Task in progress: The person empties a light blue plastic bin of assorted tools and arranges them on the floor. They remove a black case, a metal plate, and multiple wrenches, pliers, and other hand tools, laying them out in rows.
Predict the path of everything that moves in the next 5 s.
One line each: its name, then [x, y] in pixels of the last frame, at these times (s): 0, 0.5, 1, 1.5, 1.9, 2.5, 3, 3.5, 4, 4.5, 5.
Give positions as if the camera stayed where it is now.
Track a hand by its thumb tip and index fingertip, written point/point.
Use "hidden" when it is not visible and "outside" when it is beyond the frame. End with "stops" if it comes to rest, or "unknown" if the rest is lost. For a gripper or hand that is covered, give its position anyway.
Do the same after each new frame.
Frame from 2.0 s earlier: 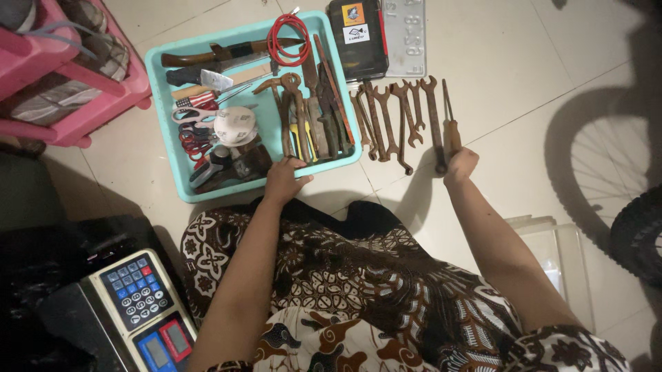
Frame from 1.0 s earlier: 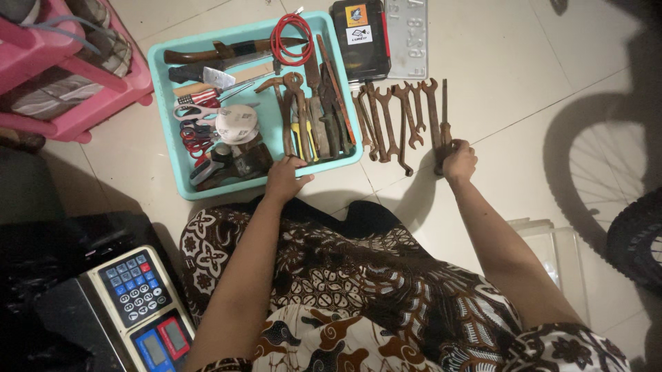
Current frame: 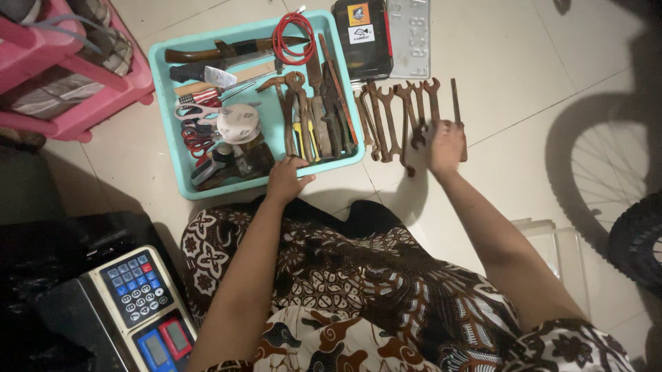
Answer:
rusty pincers: [297, 111] [297, 111] [297, 111] [297, 111] [297, 111] [297, 111] [302, 116] [300, 113] [328, 107] [398, 117] [456, 112]
left hand: [314, 178]/[305, 165] [315, 179]/[306, 167] [317, 179]/[308, 167] [318, 180]/[309, 167] [312, 166]/[301, 157] [302, 166]/[289, 156] [310, 148]/[303, 151] [298, 144]/[304, 144] [328, 153]/[331, 148] [358, 179]/[349, 153] [327, 176]/[322, 164]
right hand: [429, 136]/[435, 124] [449, 144]/[463, 138] [445, 144]/[456, 127] [357, 145]/[366, 128] [357, 146]/[360, 126] [348, 161]/[345, 145] [346, 158]/[342, 144] [340, 155]/[340, 141] [328, 132]/[343, 122] [385, 136]/[397, 132] [439, 131]/[459, 129]

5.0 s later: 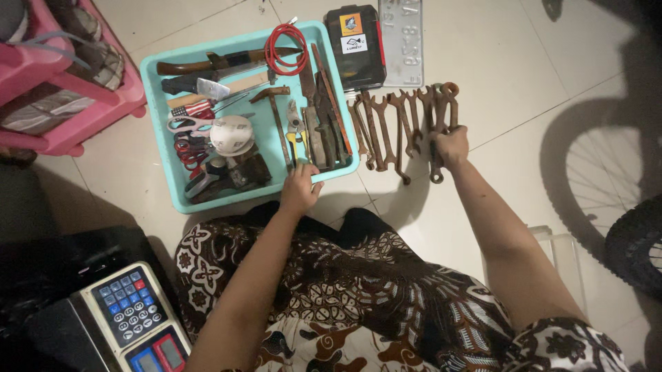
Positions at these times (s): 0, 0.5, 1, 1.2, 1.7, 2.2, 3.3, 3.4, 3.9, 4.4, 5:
rusty pincers: [444, 116] [452, 114] [451, 114] [452, 113] [457, 119] stops
rusty claw hammer: [277, 117] [277, 117] [277, 117] [277, 117] [277, 117] [277, 117] [280, 122] [279, 123] [280, 121] [280, 123] [291, 123]
left hand: [322, 182]/[316, 171] [322, 185]/[315, 173] [321, 184]/[314, 173] [322, 184]/[315, 173] [322, 183]/[315, 172] [297, 169]/[292, 159] [295, 167]/[280, 157] [295, 168]/[280, 159] [296, 167]/[278, 153] [302, 165]/[277, 154] [315, 157]/[292, 149]
right hand: [430, 135]/[449, 133] [446, 136]/[470, 119] [452, 136]/[465, 113] [456, 134]/[462, 115] [390, 128]/[390, 109] [343, 173]/[332, 158] [360, 185]/[336, 166] [362, 184]/[336, 166] [359, 184]/[336, 166] [350, 182]/[336, 165] [325, 143]/[316, 155]

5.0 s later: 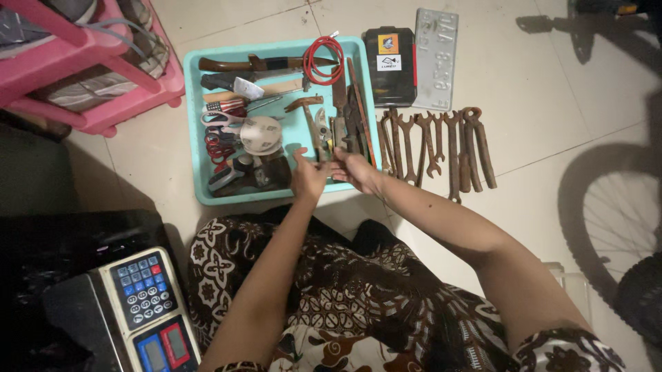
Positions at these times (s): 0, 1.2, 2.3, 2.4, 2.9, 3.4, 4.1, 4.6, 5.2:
rusty claw hammer: [310, 124] [377, 96] [484, 124] [487, 123] [483, 119] [483, 120] [491, 127] stops
left hand: [327, 161]/[304, 151] [329, 187]/[313, 177] [328, 188]/[309, 178] [328, 188]/[309, 178] [326, 186]/[307, 178] [327, 188]/[307, 178] [327, 187]/[310, 177] stops
right hand: [337, 149]/[327, 160] [393, 145]/[383, 142] [484, 157]/[476, 154] [489, 154]/[481, 152] [490, 157]/[487, 156] [488, 158]/[490, 153] [373, 156]/[369, 144] [363, 178]/[340, 162] [359, 176]/[344, 165]

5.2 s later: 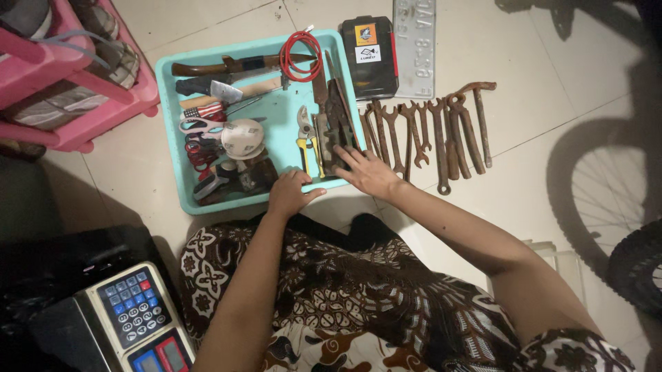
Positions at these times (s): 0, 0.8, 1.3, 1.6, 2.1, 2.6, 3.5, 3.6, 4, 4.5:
dark green-handled tin snips: [338, 124] [338, 124] [342, 125] [343, 126] [344, 127] [370, 123] [476, 123] [482, 126] [493, 131] [485, 131]
right hand: [354, 176]/[337, 167] [342, 169]/[343, 158] [359, 147]/[352, 155] [365, 146]/[352, 155] [371, 154]/[360, 159] [398, 144]/[388, 153] [497, 152]/[485, 152] [504, 154]/[492, 156] [518, 161]/[506, 164] [509, 158]/[494, 165]

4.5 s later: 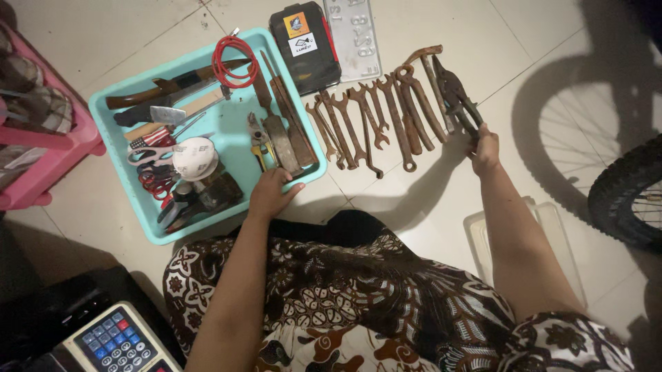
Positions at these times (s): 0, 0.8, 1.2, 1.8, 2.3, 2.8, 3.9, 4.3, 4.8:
dark green-handled tin snips: [456, 98] [455, 98] [454, 97] [445, 108] stops
wide rusty chisel with dark wooden handle: [292, 125] [292, 125] [292, 125] [292, 125] [292, 125] [288, 118] [273, 116] [276, 106] [295, 97]
right hand: [485, 122]/[472, 131] [470, 131]/[489, 134] [457, 131]/[482, 129] [355, 135]/[353, 120] [317, 163]/[300, 150] [316, 154]/[296, 141] [304, 151]/[295, 137] [307, 120]/[305, 86] [325, 107]/[334, 87]

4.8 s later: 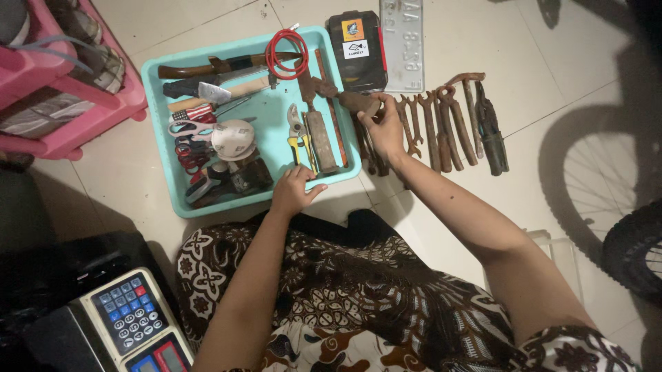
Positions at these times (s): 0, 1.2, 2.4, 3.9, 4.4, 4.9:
wide rusty chisel with dark wooden handle: [346, 97] [394, 111] [478, 110] [479, 96] [478, 101] [487, 98]
left hand: [326, 187]/[311, 179] [330, 188]/[320, 170] [323, 165]/[320, 150] stops
right hand: [361, 115]/[373, 98] [417, 139]/[426, 121] [479, 145]/[495, 138] [479, 143]/[496, 133] [479, 147]/[499, 133] [407, 125]/[419, 103]

